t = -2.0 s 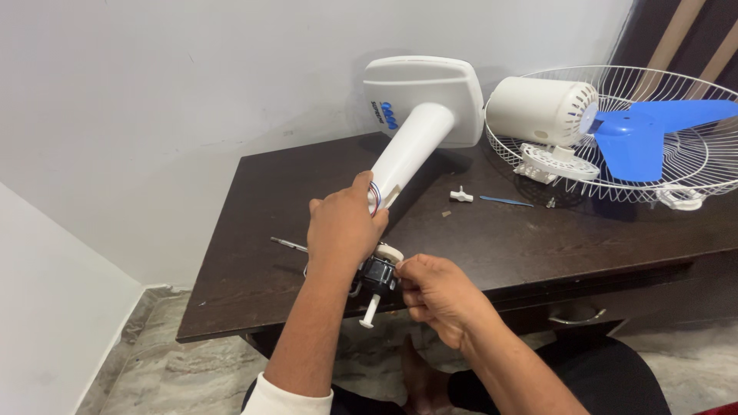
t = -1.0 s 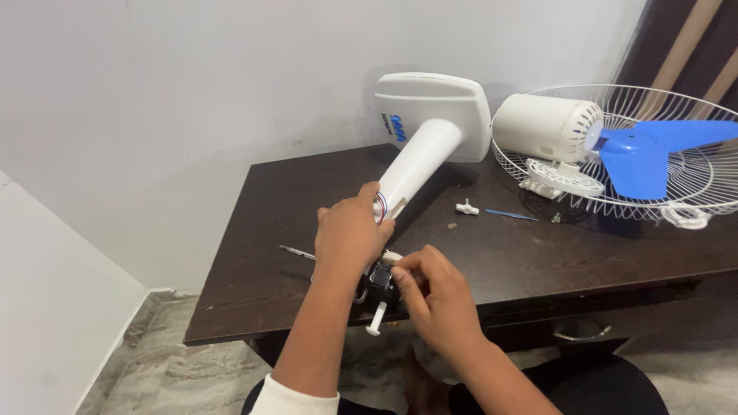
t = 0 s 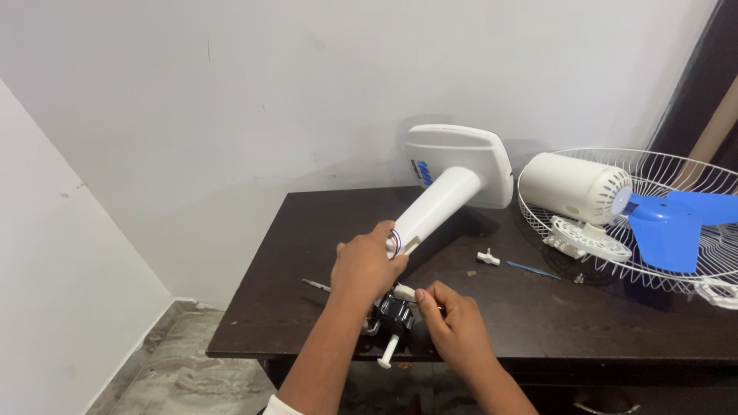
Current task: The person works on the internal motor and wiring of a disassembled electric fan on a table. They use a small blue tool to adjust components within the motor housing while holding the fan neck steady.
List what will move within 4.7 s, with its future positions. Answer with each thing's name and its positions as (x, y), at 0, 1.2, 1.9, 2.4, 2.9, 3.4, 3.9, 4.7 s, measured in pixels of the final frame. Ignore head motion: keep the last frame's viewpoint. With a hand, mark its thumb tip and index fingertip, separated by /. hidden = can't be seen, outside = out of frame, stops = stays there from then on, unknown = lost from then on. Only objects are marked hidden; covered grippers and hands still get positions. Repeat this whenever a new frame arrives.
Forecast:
small blue pry tool: (417, 302) (417, 303) (420, 311) (422, 309) (423, 311) (419, 310) (422, 310) (427, 314)
right hand: (420, 292)/(430, 314) (417, 299)/(424, 309) (425, 314)/(422, 310) (426, 302)/(425, 307) (419, 309)/(425, 316) (411, 307)/(422, 314) (418, 305)/(426, 320) (422, 319)/(421, 310)

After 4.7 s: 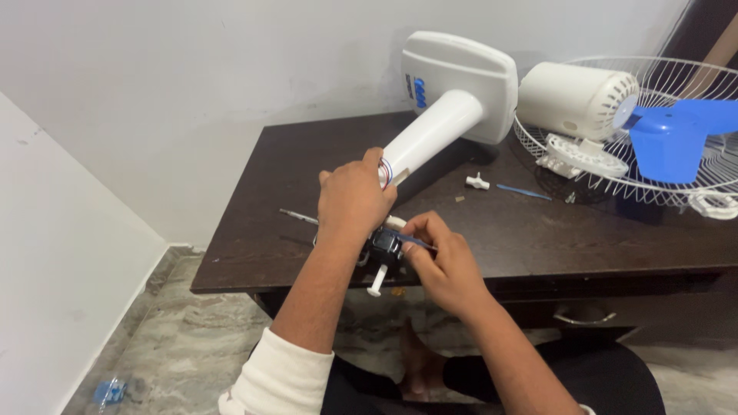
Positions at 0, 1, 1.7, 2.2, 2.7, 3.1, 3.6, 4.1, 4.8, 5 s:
left hand: (390, 191)/(377, 158) (398, 180)/(369, 142) (409, 247)/(364, 202) (399, 253)/(373, 214) stops
right hand: (409, 246)/(409, 237) (405, 236)/(409, 237) (411, 232)/(411, 227) (414, 240)/(409, 242) (419, 237)/(411, 242) (414, 239)/(410, 242) (421, 223)/(409, 236) (411, 227)/(409, 240) stops

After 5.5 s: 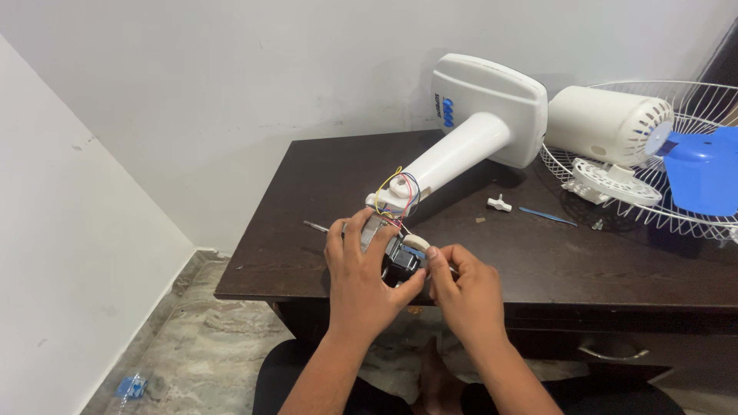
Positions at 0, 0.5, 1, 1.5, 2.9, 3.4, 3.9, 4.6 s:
right hand: (432, 249)/(429, 270) (428, 260)/(430, 261) (423, 266)/(427, 260) (433, 256)/(434, 264) (435, 267)/(438, 260) (429, 266)/(432, 260) (434, 259)/(432, 258) (428, 257)/(431, 270)

